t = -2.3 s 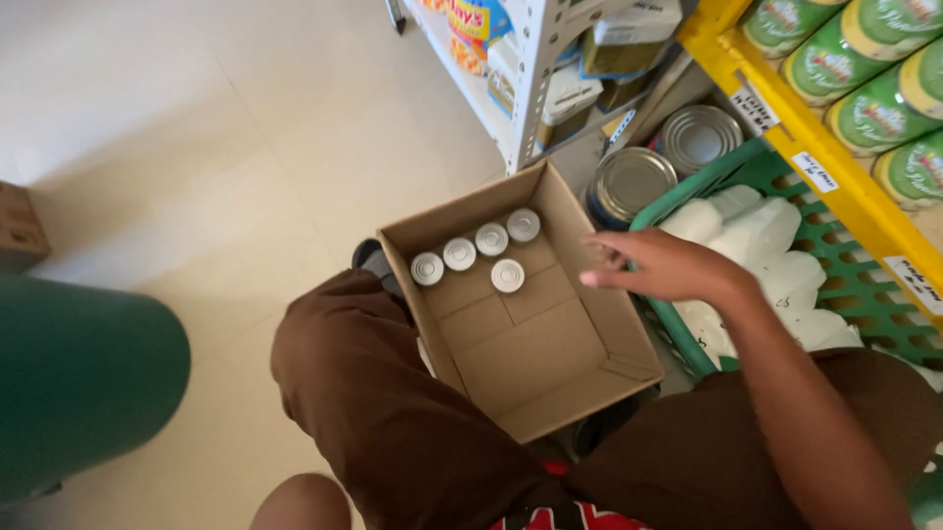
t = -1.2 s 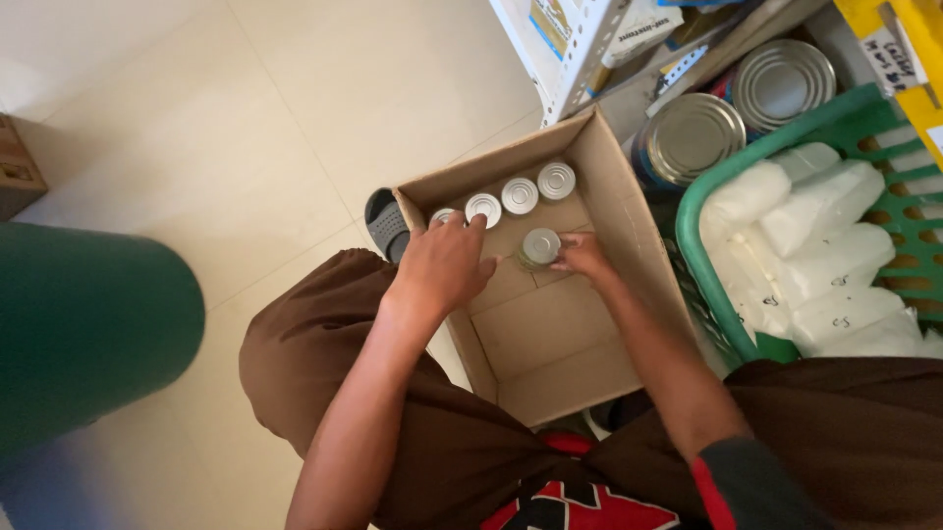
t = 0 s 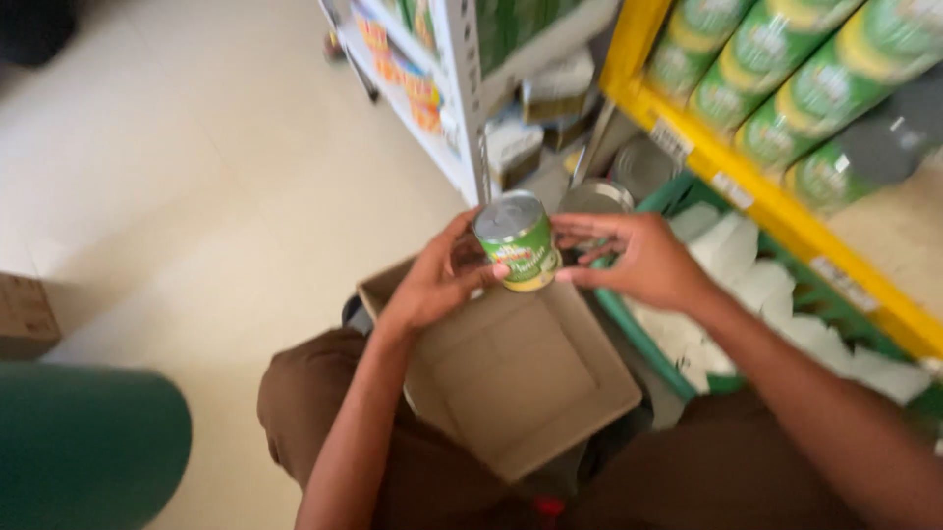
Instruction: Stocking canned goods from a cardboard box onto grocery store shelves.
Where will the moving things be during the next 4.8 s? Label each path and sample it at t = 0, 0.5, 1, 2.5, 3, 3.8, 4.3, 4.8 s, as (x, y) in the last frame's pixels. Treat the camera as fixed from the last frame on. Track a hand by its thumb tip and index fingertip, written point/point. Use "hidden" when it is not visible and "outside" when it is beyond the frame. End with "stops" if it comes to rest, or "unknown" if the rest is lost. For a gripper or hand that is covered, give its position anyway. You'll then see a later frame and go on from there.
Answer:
small green and yellow can: (517, 243) (866, 138) outside outside stops
left hand: (508, 272)/(494, 207) (699, 214)/(693, 107) outside (607, 303)/(622, 282) (547, 211)/(542, 177) (385, 343)/(362, 313) (342, 361)/(319, 339) (338, 345)/(314, 327)
right hand: (566, 277)/(552, 221) (737, 214)/(803, 116) outside (924, 153)/outside (745, 150)/(741, 140) (481, 345)/(461, 318) (437, 342)/(424, 306) (419, 353)/(406, 310)

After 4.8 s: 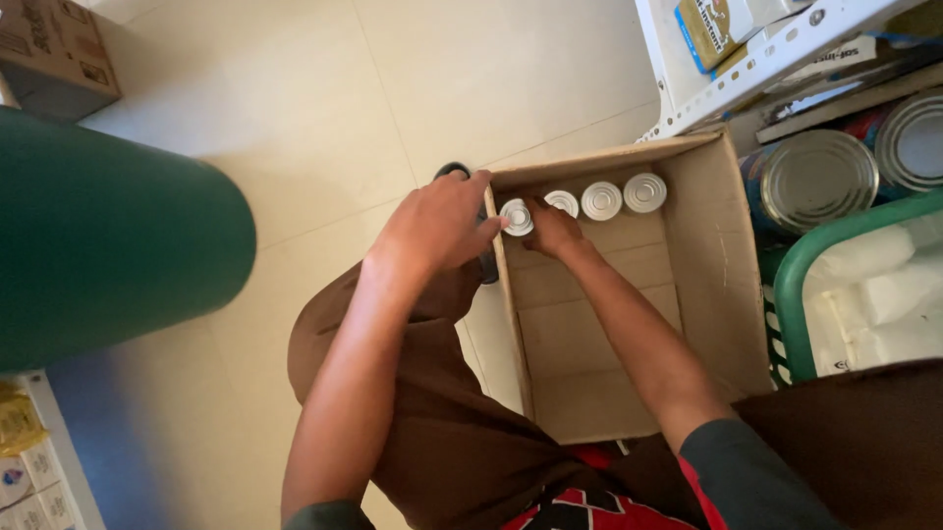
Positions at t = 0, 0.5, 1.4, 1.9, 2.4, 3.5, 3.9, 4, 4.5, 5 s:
small green and yellow can: (517, 218) (534, 284) (755, 344) outside outside outside outside outside outside outside
left hand: (505, 221)/(476, 188) (534, 217)/(507, 188) (666, 339)/(711, 235) (778, 371)/(869, 254) (899, 327)/outside outside outside outside outside (924, 125)/outside
right hand: (525, 244)/(525, 193) (535, 284)/(532, 276) (755, 345)/(708, 265) (877, 325)/(858, 223) outside outside outside outside outside outside

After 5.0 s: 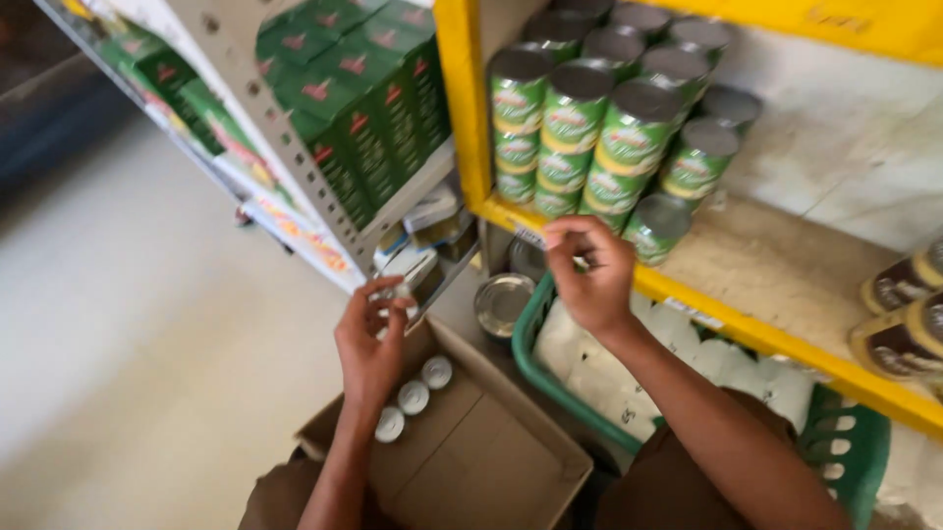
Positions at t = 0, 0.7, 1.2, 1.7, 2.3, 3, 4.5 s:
small green and yellow can: (387, 424) (387, 424) (387, 424) (383, 423) (422, 487) (443, 468) (575, 231)
left hand: (398, 306)/(398, 281) (328, 393)/(311, 368) (298, 440)/(275, 434) (279, 482)/(255, 467) (307, 462)/(282, 453) (382, 493)/(384, 407) (567, 289)/(551, 204)
right hand: (559, 232)/(558, 227) (387, 338)/(383, 336) (382, 401)/(382, 388) (396, 437)/(373, 410) (430, 496)/(407, 463) (456, 471)/(431, 434) (562, 280)/(604, 183)

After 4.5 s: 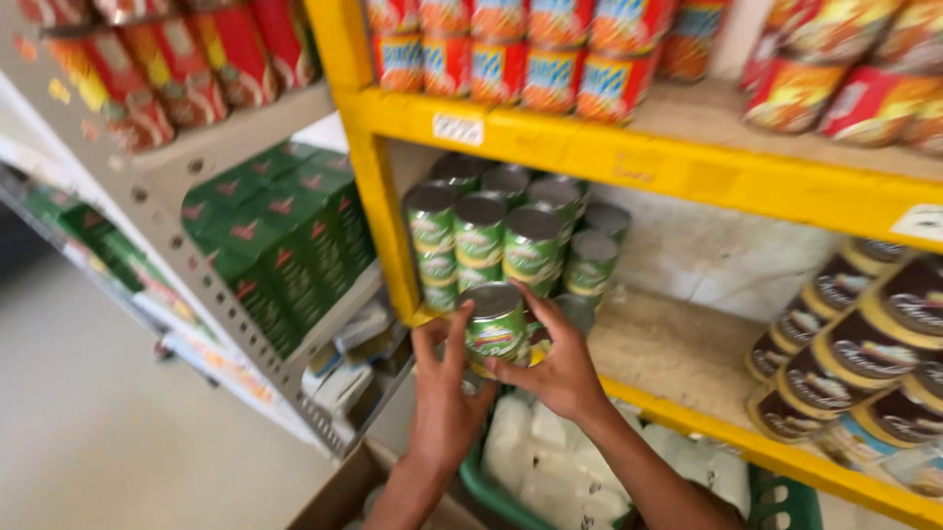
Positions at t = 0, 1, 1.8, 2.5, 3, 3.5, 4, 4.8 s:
small green and yellow can: (494, 324) (625, 257) (582, 297) stops
small green and yellow can: (381, 495) (381, 495) (381, 495) (381, 495) (381, 495) (381, 495) (372, 504) outside
left hand: (495, 378)/(466, 304) (623, 316)/(607, 244) (574, 380)/(558, 330) outside/(383, 500) outside/(337, 524) outside outside outside
right hand: (486, 370)/(510, 281) (613, 286)/(660, 239) (576, 332)/(598, 297) (553, 401)/(581, 392) (425, 476)/(439, 443) (405, 529)/(381, 506) (389, 522)/(360, 488) outside

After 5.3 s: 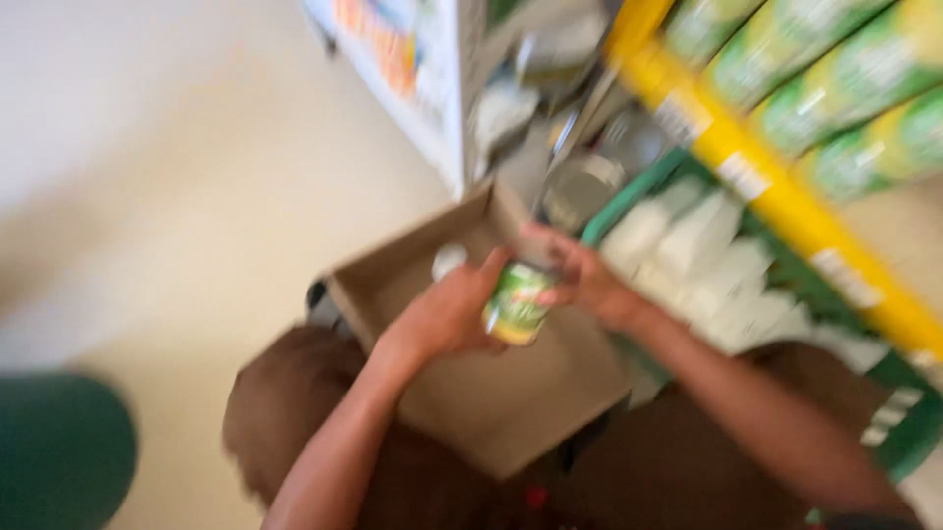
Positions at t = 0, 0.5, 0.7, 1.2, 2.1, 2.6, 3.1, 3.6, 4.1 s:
small green and yellow can: (517, 302) (576, 229) (622, 223) (693, 226) outside outside outside outside outside
left hand: (505, 348)/(510, 249) (573, 286)/(565, 179) (611, 285)/(602, 174) (674, 292)/(662, 168) outside outside outside outside (768, 226)/(798, 202)
right hand: (541, 301)/(521, 230) (577, 263)/(588, 186) (616, 263)/(633, 181) (677, 267)/(703, 181) outside outside outside outside outside

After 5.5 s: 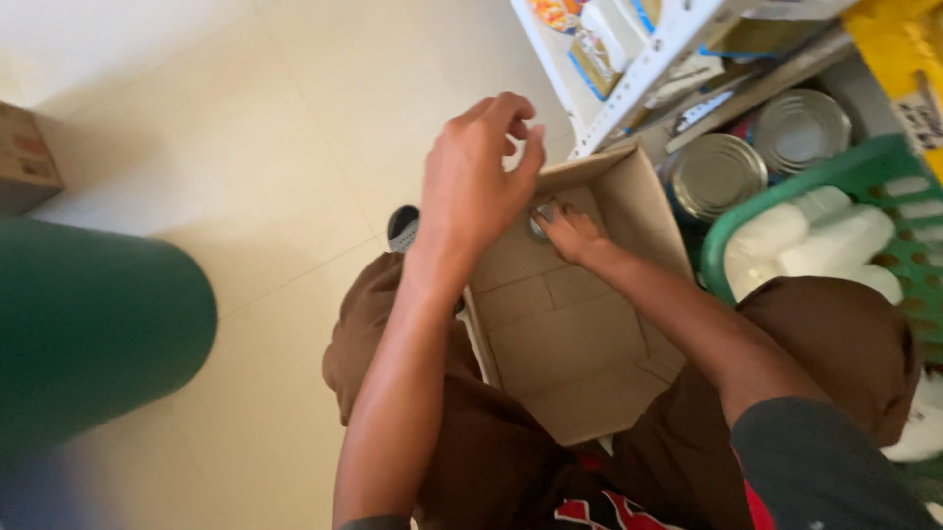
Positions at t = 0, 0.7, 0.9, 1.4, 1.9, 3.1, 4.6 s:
small green and yellow can: (542, 221) (557, 245) (559, 282) (597, 308) (752, 217) outside outside
left hand: (538, 131)/(528, 117) (517, 119)/(510, 103) (522, 128)/(512, 111) (552, 243)/(530, 202) (733, 234)/(720, 199) outside outside
right hand: (567, 244)/(533, 211) (572, 261)/(541, 227) (579, 293)/(547, 261) (639, 315)/(582, 269) (798, 227)/(749, 200) outside outside

